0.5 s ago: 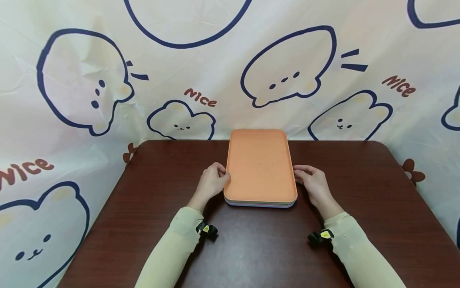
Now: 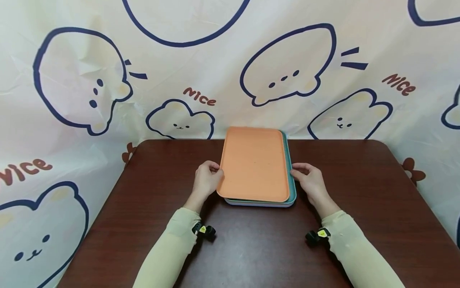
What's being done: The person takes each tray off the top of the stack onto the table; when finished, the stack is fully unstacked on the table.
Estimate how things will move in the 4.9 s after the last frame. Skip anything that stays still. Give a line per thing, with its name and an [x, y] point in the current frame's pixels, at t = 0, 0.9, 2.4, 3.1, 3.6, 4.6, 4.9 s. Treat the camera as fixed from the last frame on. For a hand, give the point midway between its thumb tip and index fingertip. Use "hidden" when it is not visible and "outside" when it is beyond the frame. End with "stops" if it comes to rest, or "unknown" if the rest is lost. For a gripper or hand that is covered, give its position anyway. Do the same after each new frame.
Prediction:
orange tray: [254, 162] [228, 158] [169, 166] stops
teal tray: [290, 176] [290, 176] [290, 176] [290, 176] [290, 176] [257, 166] [257, 165]
left hand: [216, 170] [190, 165] [133, 172] [132, 173] [161, 164] [222, 172] [222, 172]

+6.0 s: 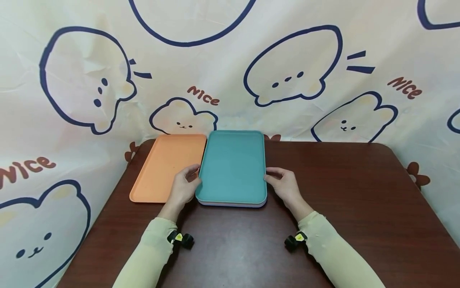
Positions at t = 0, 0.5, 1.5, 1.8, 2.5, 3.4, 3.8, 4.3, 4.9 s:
teal tray: [234, 166] [229, 166] [240, 166] [242, 167] [249, 165] [282, 165] [295, 169] stops
right hand: [260, 173] [256, 172] [266, 171] [270, 171] [280, 168] [314, 170] [326, 172] [326, 173] [323, 175]

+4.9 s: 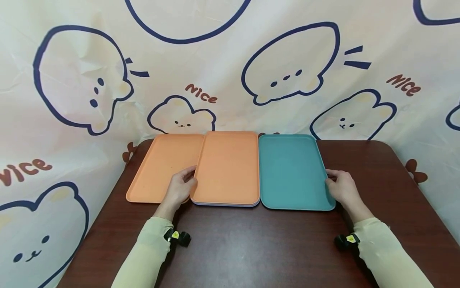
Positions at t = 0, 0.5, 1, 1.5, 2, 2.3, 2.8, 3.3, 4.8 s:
orange tray: [228, 166] [228, 166] [228, 166] [228, 166] [228, 167] [228, 167] [235, 164] [249, 167] [333, 167]
right hand: [322, 174] [319, 168] [283, 169] [257, 169] [252, 170] [254, 171] [261, 163] [278, 165] [368, 170]

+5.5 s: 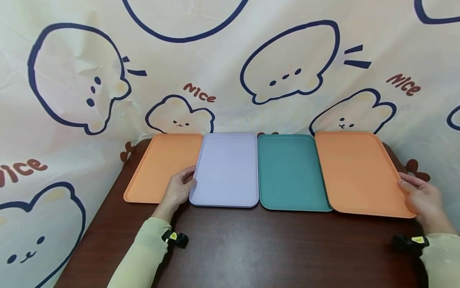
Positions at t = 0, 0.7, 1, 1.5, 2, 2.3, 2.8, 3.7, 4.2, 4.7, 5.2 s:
right hand: [393, 174] [400, 173] [396, 174] [400, 172] [397, 167] [376, 163] [340, 157] [283, 157] [267, 161] [257, 165] [252, 167]

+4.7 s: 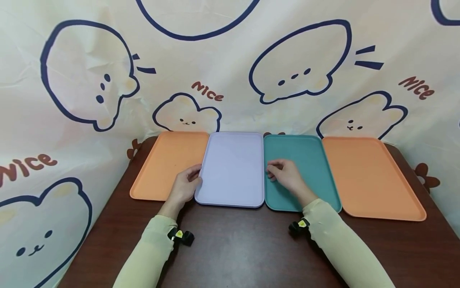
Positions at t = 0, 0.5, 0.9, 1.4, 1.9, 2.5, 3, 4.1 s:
lavender tray: [232, 168] [233, 168] [233, 168] [235, 166] [246, 164] [259, 172] [262, 185] [267, 239]
right hand: [263, 165] [258, 167] [260, 167] [262, 155] [271, 151] [276, 148] [274, 153] [262, 195]

